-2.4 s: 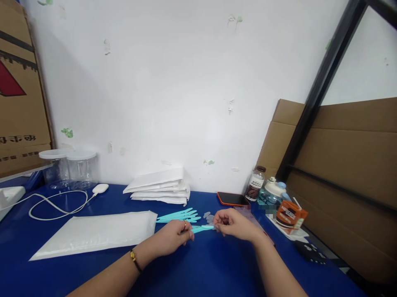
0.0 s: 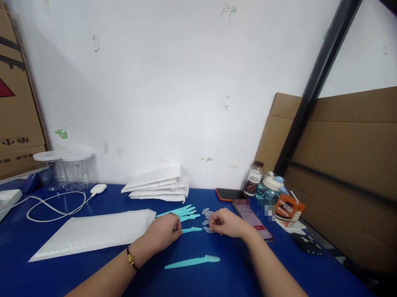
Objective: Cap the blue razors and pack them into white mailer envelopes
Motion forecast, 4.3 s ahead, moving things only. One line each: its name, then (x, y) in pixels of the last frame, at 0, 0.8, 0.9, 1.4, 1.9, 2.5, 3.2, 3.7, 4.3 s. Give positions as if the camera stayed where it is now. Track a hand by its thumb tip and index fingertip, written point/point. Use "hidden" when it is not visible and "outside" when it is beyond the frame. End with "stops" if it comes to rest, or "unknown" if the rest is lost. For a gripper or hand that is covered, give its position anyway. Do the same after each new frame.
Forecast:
blue razor: (182, 231) (187, 246) stops
blue razor: hidden hidden (179, 219) (183, 226) (187, 238) stops
blue razor: hidden hidden hidden hidden hidden (177, 221) (180, 215) (186, 216) (188, 216)
clear razor cap: (208, 224) (206, 244) stops
clear razor cap: hidden (206, 222) (208, 221) (207, 224) (205, 236) stops
clear razor cap: hidden hidden hidden hidden hidden (219, 215) (218, 216) (213, 209) (207, 212)
left hand: (180, 231)/(178, 233) (184, 235)/(182, 231) (177, 224)/(177, 219) (176, 226)/(176, 228) (182, 239)/(180, 240) (174, 222)/(173, 223) (177, 215)/(175, 219) (184, 215)/(181, 220) (184, 218)/(181, 221)
right hand: (216, 230)/(213, 232) (211, 230)/(208, 229) (214, 226)/(209, 222) (215, 225)/(213, 228) (212, 236)/(210, 238) (228, 225)/(224, 226) (224, 234)/(223, 231) (215, 209)/(218, 208) (210, 217)/(212, 214)

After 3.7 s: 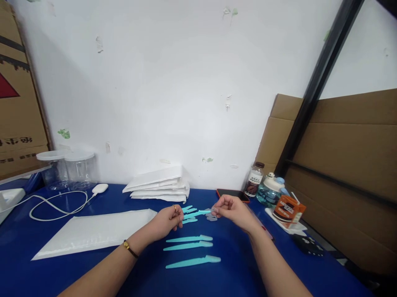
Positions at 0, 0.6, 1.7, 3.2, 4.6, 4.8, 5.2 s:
blue razor: (187, 216) (189, 216) (194, 240) stops
blue razor: hidden (181, 222) (181, 225) (188, 232) stops
clear razor cap: (214, 210) (208, 212) (212, 239) stops
clear razor cap: hidden hidden (207, 222) (204, 233) stops
left hand: (185, 216)/(182, 220) (186, 218)/(183, 221) (178, 225)/(177, 226) (179, 223)/(178, 224) (175, 215)/(175, 215) (175, 210)/(174, 215) (176, 209)/(177, 215)
right hand: (216, 209)/(219, 208) (211, 218)/(213, 214) (210, 224)/(210, 224) (213, 225)/(212, 225) (213, 216)/(210, 217) (213, 216)/(211, 218) (208, 212)/(211, 211)

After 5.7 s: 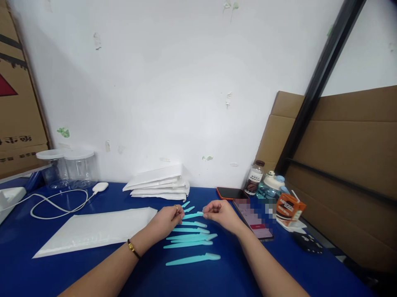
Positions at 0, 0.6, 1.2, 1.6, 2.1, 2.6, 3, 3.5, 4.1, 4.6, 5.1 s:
white bubble mailer: (97, 229) (97, 229) (97, 229) (97, 229) (97, 229) (97, 229) (97, 229) (97, 229) (142, 239) (149, 263) (139, 262)
blue razor: (184, 211) (179, 215) (185, 219) (186, 220) (186, 220) hidden hidden hidden hidden hidden hidden
blue razor: (182, 206) (182, 206) (182, 206) (178, 210) (185, 213) (187, 218) hidden hidden hidden hidden hidden
bundle of blue razors: hidden hidden hidden hidden hidden (191, 233) (193, 243) (193, 247) (223, 246) (233, 248) (216, 251)
clear razor cap: (201, 214) (202, 223) (202, 223) (202, 223) (202, 223) hidden hidden hidden hidden hidden hidden
clear razor cap: hidden (209, 211) (200, 218) (200, 218) (200, 218) hidden hidden hidden hidden hidden hidden
left hand: (182, 215)/(182, 220) (175, 213)/(174, 217) (180, 215)/(179, 223) (174, 212)/(175, 209) (177, 212)/(178, 217) (189, 230)/(187, 215) (192, 255)/(192, 237) (170, 265)/(183, 224) (147, 211)/(160, 198) outside/(188, 229) (166, 283)/(181, 245)
right hand: (204, 217)/(205, 214) (214, 212)/(212, 214) (204, 216)/(203, 219) (210, 211)/(205, 208) (207, 210)/(205, 214) (200, 228)/(196, 212) (195, 260)/(189, 230) (205, 260)/(201, 248) (235, 261)/(232, 259) (250, 264)/(244, 259) (237, 260)/(225, 250)

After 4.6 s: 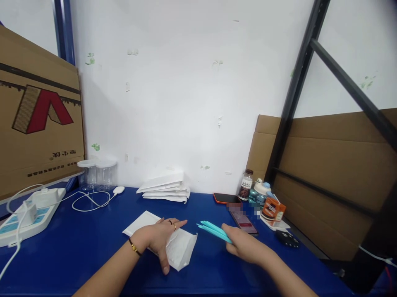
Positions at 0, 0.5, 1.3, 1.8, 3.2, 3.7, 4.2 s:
white bubble mailer: (160, 238) (154, 236) (149, 242) (145, 246) (196, 215) (186, 231) (190, 226)
bundle of blue razors: (220, 233) (209, 238) (190, 241) (186, 240) hidden hidden hidden
left hand: (163, 277)/(187, 221) (171, 254)/(182, 231) (177, 264)/(186, 230) (180, 264)/(186, 226) (185, 179)/(185, 183) (180, 186)/(184, 187) (199, 194)/(195, 188)
right hand: (231, 244)/(227, 241) (224, 244)/(215, 237) (196, 252)/(190, 228) (205, 217)/(192, 216) (218, 179)/(213, 175) (204, 196)/(208, 194) (205, 192)/(202, 191)

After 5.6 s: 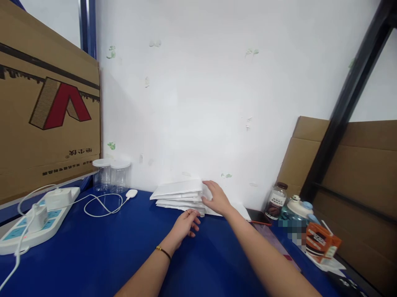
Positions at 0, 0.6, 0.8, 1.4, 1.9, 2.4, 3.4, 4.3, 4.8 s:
white bubble mailer: (181, 203) (193, 200) (201, 215) (198, 217) (196, 223) (215, 214) (172, 227) (172, 227) (161, 216)
bunch of blue razors: hidden hidden hidden hidden hidden (236, 244) (213, 242) (224, 254) (221, 256)
left hand: (198, 210)/(200, 216) (177, 197)/(184, 193) (186, 194)/(194, 191) (188, 199)/(188, 197) (171, 200)/(172, 199) (199, 183)/(185, 171) (135, 202)/(113, 191) (208, 237)/(210, 231) (171, 235)/(187, 218)
right hand: (206, 197)/(204, 183) (220, 190)/(217, 190) (220, 220)/(219, 218) (219, 225)/(216, 220) (228, 238)/(221, 236) (236, 236)/(225, 225) (212, 249)/(207, 236) (225, 241)/(217, 230) (229, 241)/(225, 236)

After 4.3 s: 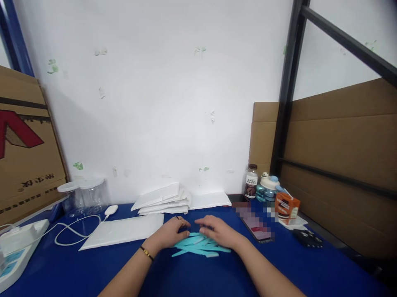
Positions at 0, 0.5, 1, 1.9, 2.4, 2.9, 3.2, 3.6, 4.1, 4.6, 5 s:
white bubble mailer: (124, 231) (125, 227) (121, 221) (125, 228) stops
blue razor: hidden (189, 230) (192, 232) (193, 224) (179, 219) stops
blue razor: hidden hidden hidden (189, 233) (189, 233) (188, 231) (179, 222) (182, 220) stops
blue razor: hidden hidden hidden hidden hidden hidden hidden (191, 241) (188, 234) (176, 222) hidden
blue razor: hidden hidden hidden hidden hidden hidden hidden hidden (183, 240) (183, 240) (187, 233)
clear razor cap: hidden hidden (210, 227) (207, 224) (214, 218) hidden hidden hidden hidden hidden hidden
clear razor cap: hidden hidden hidden (204, 229) (204, 229) (202, 230) (213, 219) hidden hidden hidden hidden
clear razor cap: hidden hidden hidden hidden hidden hidden hidden (206, 237) (203, 232) (210, 221) hidden
left hand: (188, 233)/(191, 227) (153, 241)/(169, 220) (135, 216)/(143, 210) (176, 216)/(179, 213) (173, 220)/(175, 220) (185, 232)/(184, 233) (173, 222)/(172, 224) (187, 240)/(185, 235) (186, 233)/(185, 236) (178, 226)/(178, 222) (185, 234)/(185, 234)
right hand: (202, 232)/(196, 224) (209, 230)/(206, 228) (211, 232)/(208, 229) (208, 226)/(207, 224) (214, 219)/(214, 217) (202, 233)/(204, 231) (213, 220)/(216, 220) (205, 239)/(207, 235) (204, 234)/(207, 234) (210, 222)/(211, 222) (200, 231)/(202, 234)

